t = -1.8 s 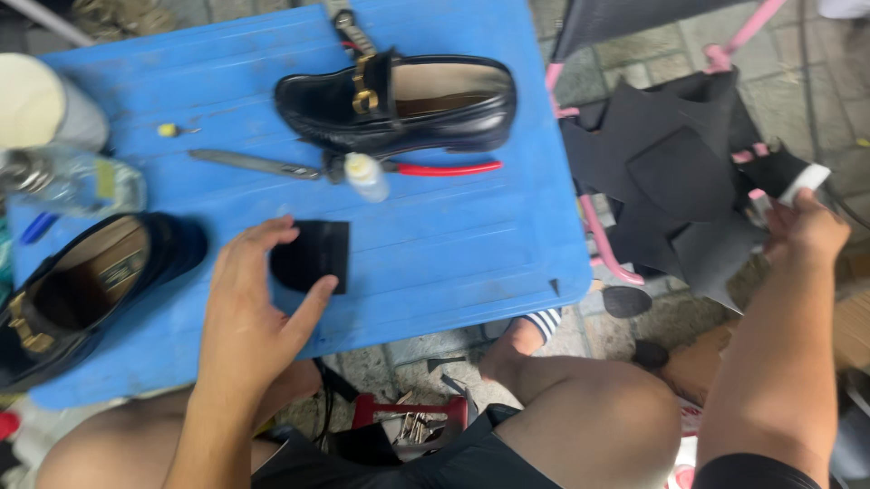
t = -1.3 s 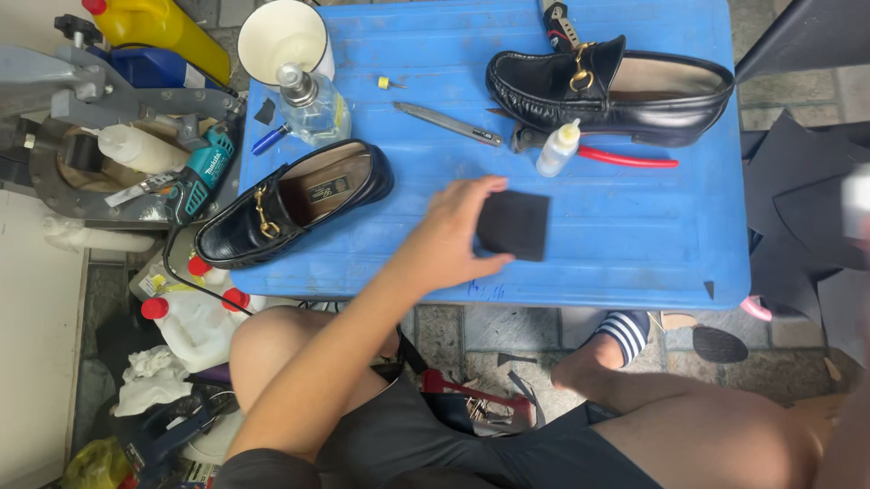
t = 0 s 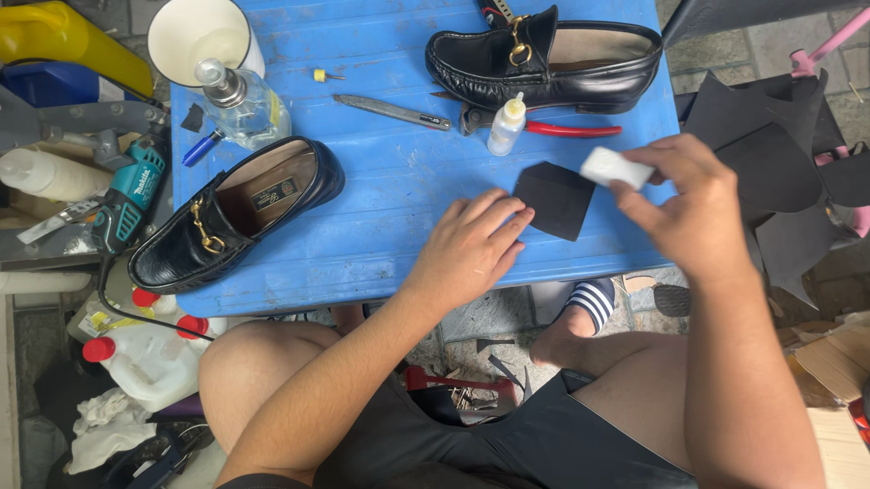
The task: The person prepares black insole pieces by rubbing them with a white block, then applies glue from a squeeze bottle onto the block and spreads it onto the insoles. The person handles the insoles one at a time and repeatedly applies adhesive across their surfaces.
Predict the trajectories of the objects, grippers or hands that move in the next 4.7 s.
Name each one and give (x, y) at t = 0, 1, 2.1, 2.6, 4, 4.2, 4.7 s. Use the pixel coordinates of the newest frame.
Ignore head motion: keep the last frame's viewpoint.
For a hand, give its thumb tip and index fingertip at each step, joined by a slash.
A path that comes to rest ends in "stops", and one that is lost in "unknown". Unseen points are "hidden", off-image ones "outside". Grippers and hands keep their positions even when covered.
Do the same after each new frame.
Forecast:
white block: (616, 170) (589, 189) (663, 194) (603, 215) (653, 195) (572, 213) (647, 177)
left hand: (521, 249)/(526, 212) (519, 258)/(533, 225) (535, 255)/(535, 216) (538, 212)/(529, 170) (485, 204)/(507, 192) (486, 203)/(509, 189) (495, 209)/(512, 185)
right hand: (612, 190)/(625, 157) (591, 206)/(601, 173) (658, 212)/(672, 183) (611, 233)/(602, 197) (647, 213)/(635, 176) (590, 231)/(577, 195) (645, 195)/(642, 163)

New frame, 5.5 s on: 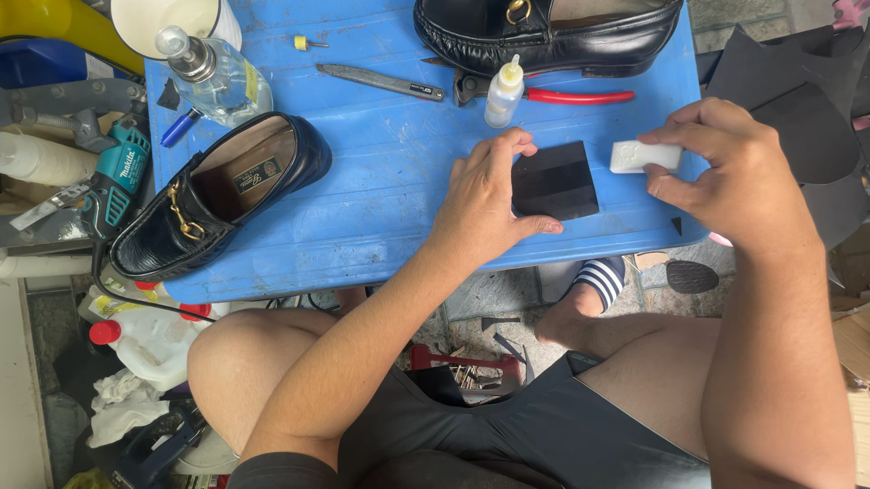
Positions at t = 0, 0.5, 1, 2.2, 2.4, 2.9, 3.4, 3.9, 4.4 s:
small black insole piece: (555, 182) (564, 199) (569, 205) (858, 154) outside outside hidden hidden hidden
white block: (644, 158) (570, 162) (587, 171) (825, 197) outside outside (857, 96) (484, 205) (423, 177)
left hand: (560, 236)/(527, 134) (561, 241)/(526, 116) (557, 237)/(549, 123) (752, 267)/(779, 138) (689, 250)/(701, 158) (614, 244)/(606, 180) (588, 230)/(582, 203) (490, 232)/(490, 233) (418, 186)/(415, 188)
right hand: (641, 177)/(635, 141) (581, 182)/(570, 144) (593, 195)/(599, 157) (867, 206)/(833, 186) outside outside (854, 114)/(860, 103) (485, 237)/(508, 200) (491, 126)/(520, 84)

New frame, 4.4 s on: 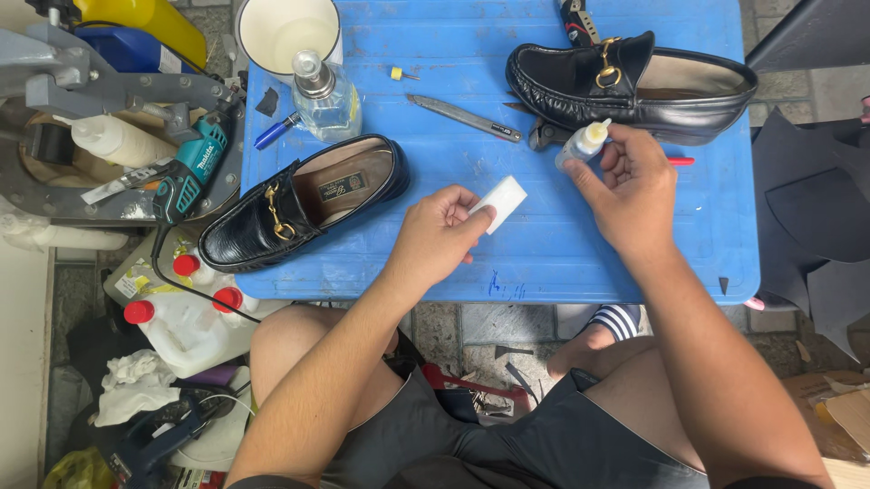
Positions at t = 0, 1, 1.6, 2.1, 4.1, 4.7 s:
white block: (499, 204) (562, 228) (559, 227) (519, 233) (466, 217) (751, 296)
small glue squeeze bottle: (582, 145) (641, 214) (640, 216) (594, 172) hidden hidden
left hand: (495, 212)/(486, 213) (551, 227)/(544, 237) (548, 226)/(542, 235) (504, 235)/(504, 242) (457, 232)/(450, 219) (748, 320)/(711, 312)
right hand: (571, 166)/(607, 132) (652, 226)/(643, 202) (647, 226)/(643, 203) (574, 197)/(602, 151) (26, 122)/(40, 110) (711, 322)/(770, 322)

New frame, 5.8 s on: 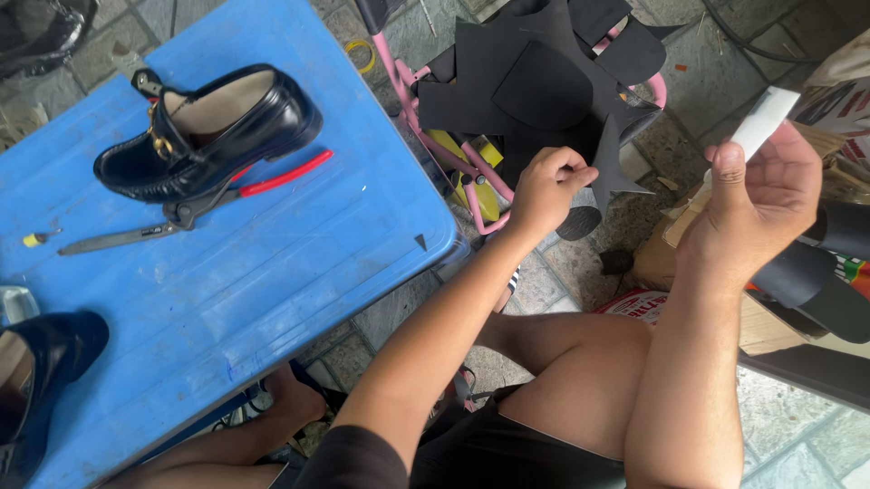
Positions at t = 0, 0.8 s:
white block: (759, 125) (301, 280)
left hand: (594, 173)/(581, 175) (193, 267)/(182, 268)
right hand: (724, 152)/(763, 136) (318, 298)/(298, 261)

